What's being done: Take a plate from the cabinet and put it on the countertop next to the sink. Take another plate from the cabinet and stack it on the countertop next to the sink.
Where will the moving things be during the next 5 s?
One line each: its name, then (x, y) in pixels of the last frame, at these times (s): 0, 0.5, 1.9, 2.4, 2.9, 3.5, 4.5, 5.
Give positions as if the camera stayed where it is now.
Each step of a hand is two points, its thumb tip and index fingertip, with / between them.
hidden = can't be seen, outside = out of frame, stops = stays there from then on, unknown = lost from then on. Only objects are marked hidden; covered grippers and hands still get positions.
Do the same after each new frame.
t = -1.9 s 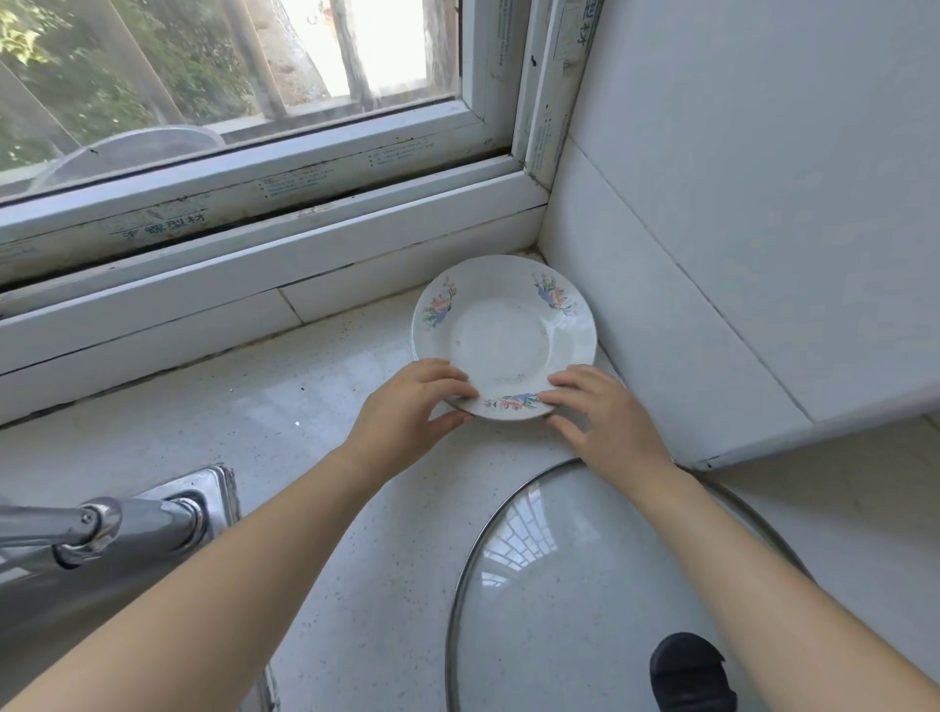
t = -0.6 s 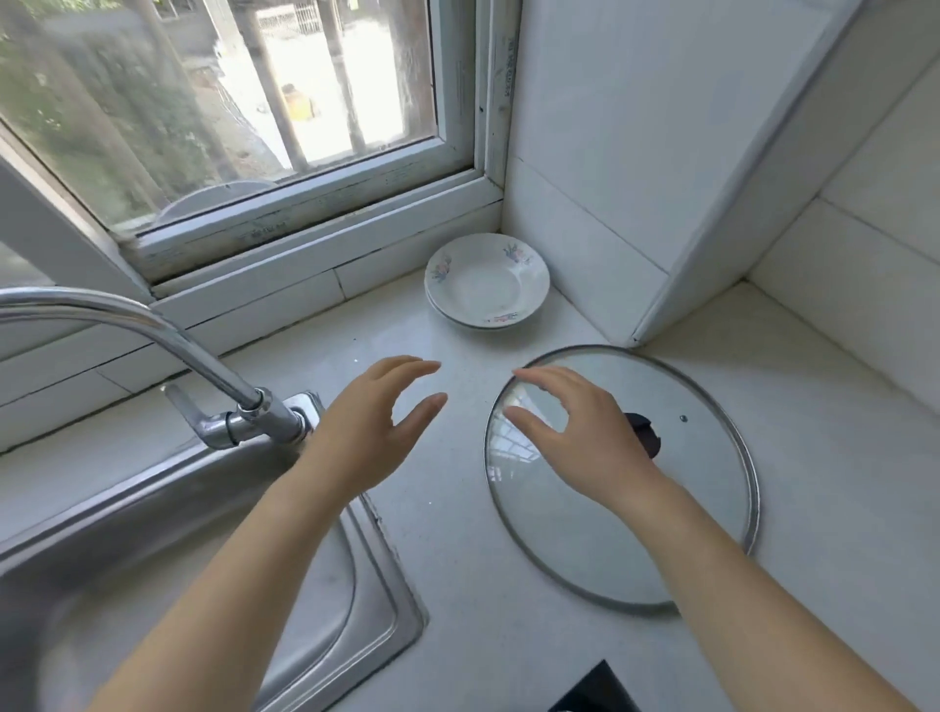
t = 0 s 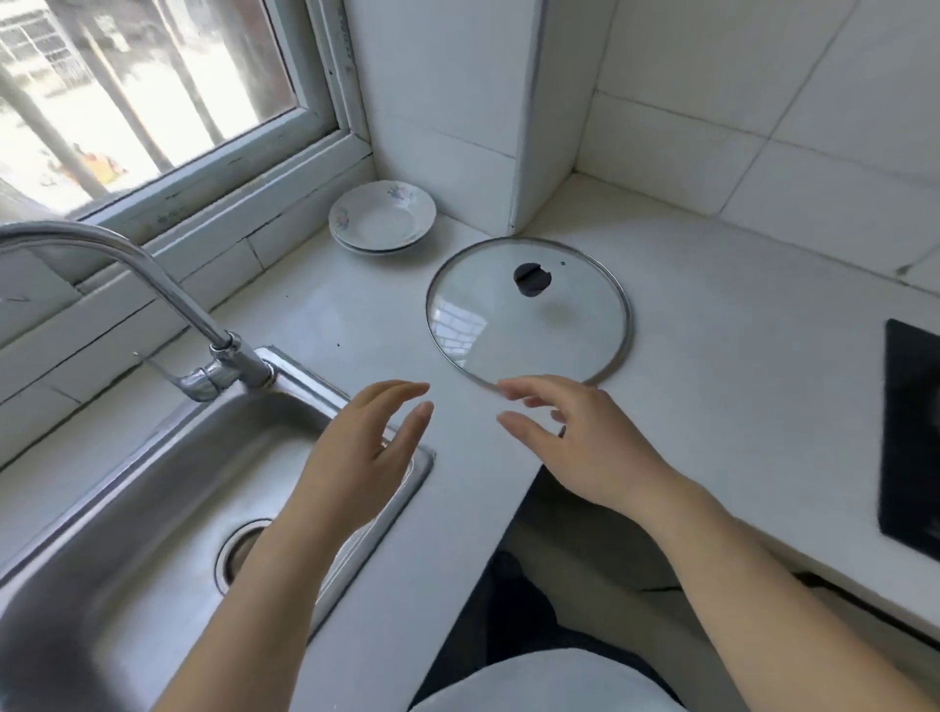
left hand: (428, 401)/(434, 381) (676, 559)/(687, 518) unknown
right hand: (499, 410)/(495, 377) (770, 661)/(751, 580) unknown

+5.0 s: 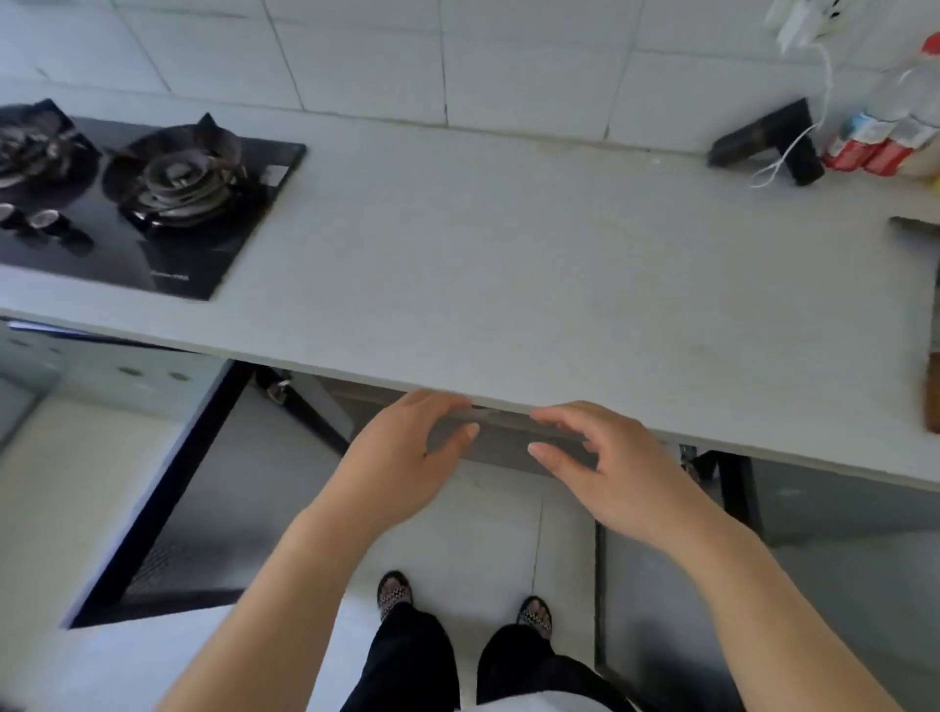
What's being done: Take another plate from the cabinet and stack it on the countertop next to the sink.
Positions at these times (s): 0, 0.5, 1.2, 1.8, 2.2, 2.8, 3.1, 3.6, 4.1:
left hand: (475, 423)/(478, 395) (427, 455)/(430, 432) (442, 445)/(443, 427) (465, 424)/(466, 411) (460, 406)/(461, 396) (452, 388)/(438, 375) (450, 391)/(445, 378) (450, 412)/(439, 397) (447, 400)/(434, 382)
right hand: (529, 444)/(520, 410) (457, 470)/(450, 446) (460, 455)/(455, 440) (481, 437)/(480, 424) (491, 420)/(494, 405) (503, 396)/(525, 379) (502, 397)/(509, 389) (508, 410)/(505, 400) (503, 402)/(502, 396)

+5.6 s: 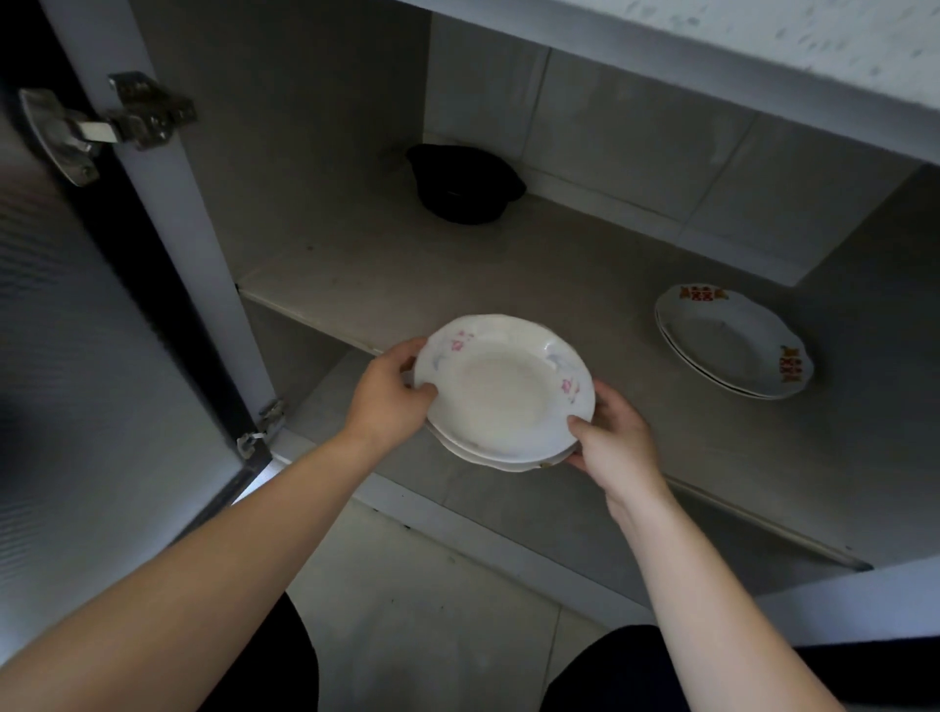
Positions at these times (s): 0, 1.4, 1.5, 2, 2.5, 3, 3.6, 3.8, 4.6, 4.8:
right hand: (568, 419)/(577, 374) (128, 528)/(99, 344) unknown

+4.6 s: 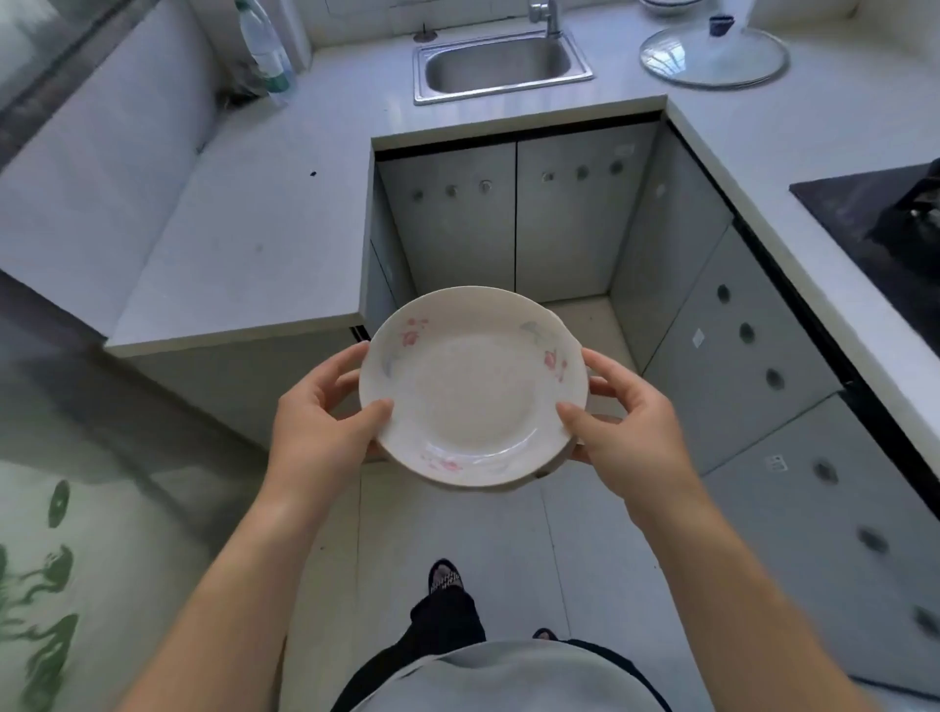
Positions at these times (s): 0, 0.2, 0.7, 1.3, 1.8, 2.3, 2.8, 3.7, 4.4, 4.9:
white plates with pink flowers: (473, 386) (490, 292) (535, 128) (653, 25) outside outside outside outside outside outside
left hand: (389, 397)/(377, 336) (421, 294)/(415, 245) (476, 112)/(477, 63) (609, 10)/outside outside outside outside outside outside outside
right hand: (559, 401)/(576, 339) (560, 301)/(578, 255) (588, 130)/(610, 96) (704, 14)/outside outside outside outside outside outside outside

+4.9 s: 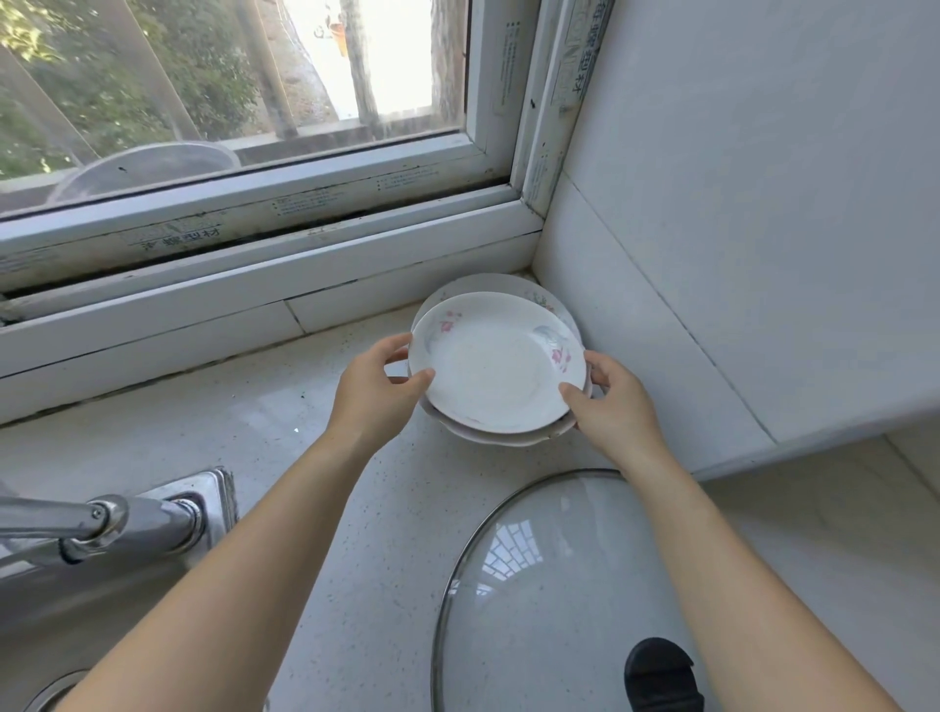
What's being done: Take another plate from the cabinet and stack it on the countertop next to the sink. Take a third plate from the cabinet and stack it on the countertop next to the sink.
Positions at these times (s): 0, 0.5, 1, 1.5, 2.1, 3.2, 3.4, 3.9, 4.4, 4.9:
white plates with pink flowers: (498, 364) (497, 357) (497, 346) (496, 347) (491, 346) (491, 346) (491, 346) hidden hidden hidden
left hand: (429, 366)/(415, 327) (431, 369)/(414, 325) (455, 402)/(458, 359) (475, 421)/(479, 407) (464, 433)/(467, 402) unknown
right hand: (565, 384)/(570, 353) (527, 418)/(532, 385) (518, 434)/(516, 412) (525, 432)/(518, 417) (525, 445)/(530, 408) unknown

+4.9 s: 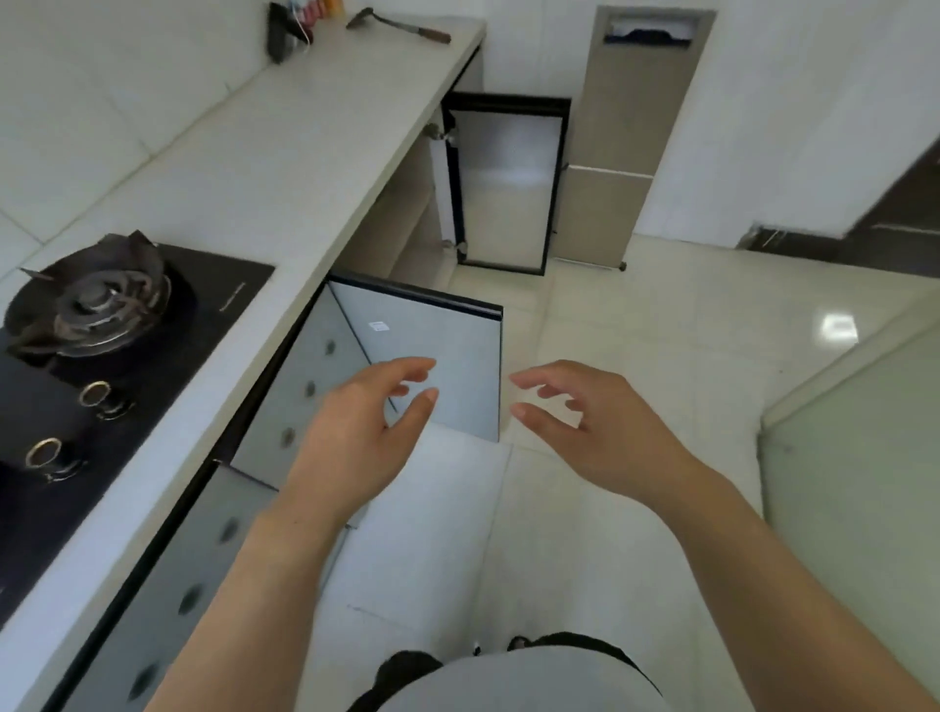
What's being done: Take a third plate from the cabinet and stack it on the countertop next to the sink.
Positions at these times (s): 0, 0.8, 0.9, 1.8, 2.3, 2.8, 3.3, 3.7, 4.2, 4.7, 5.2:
left hand: (432, 390)/(439, 357) (540, 175)/(549, 166) (570, 175)/(579, 167) (633, 87)/(631, 87) (536, 26)/(530, 25) (456, 17)/(448, 19) (441, 42)/(429, 47) (452, 74)/(439, 80) (449, 123)/(438, 127) (438, 173)/(428, 173) (428, 213)/(419, 211)
right hand: (511, 405)/(504, 379) (581, 194)/(586, 186) (607, 191)/(612, 186) (674, 81)/(667, 84) (564, 12)/(557, 14) (484, 3)/(472, 6) (453, 20)/(438, 29) (455, 55)/(443, 65) (456, 102)/(445, 110) (444, 160)/(436, 164) (437, 201)/(428, 201)

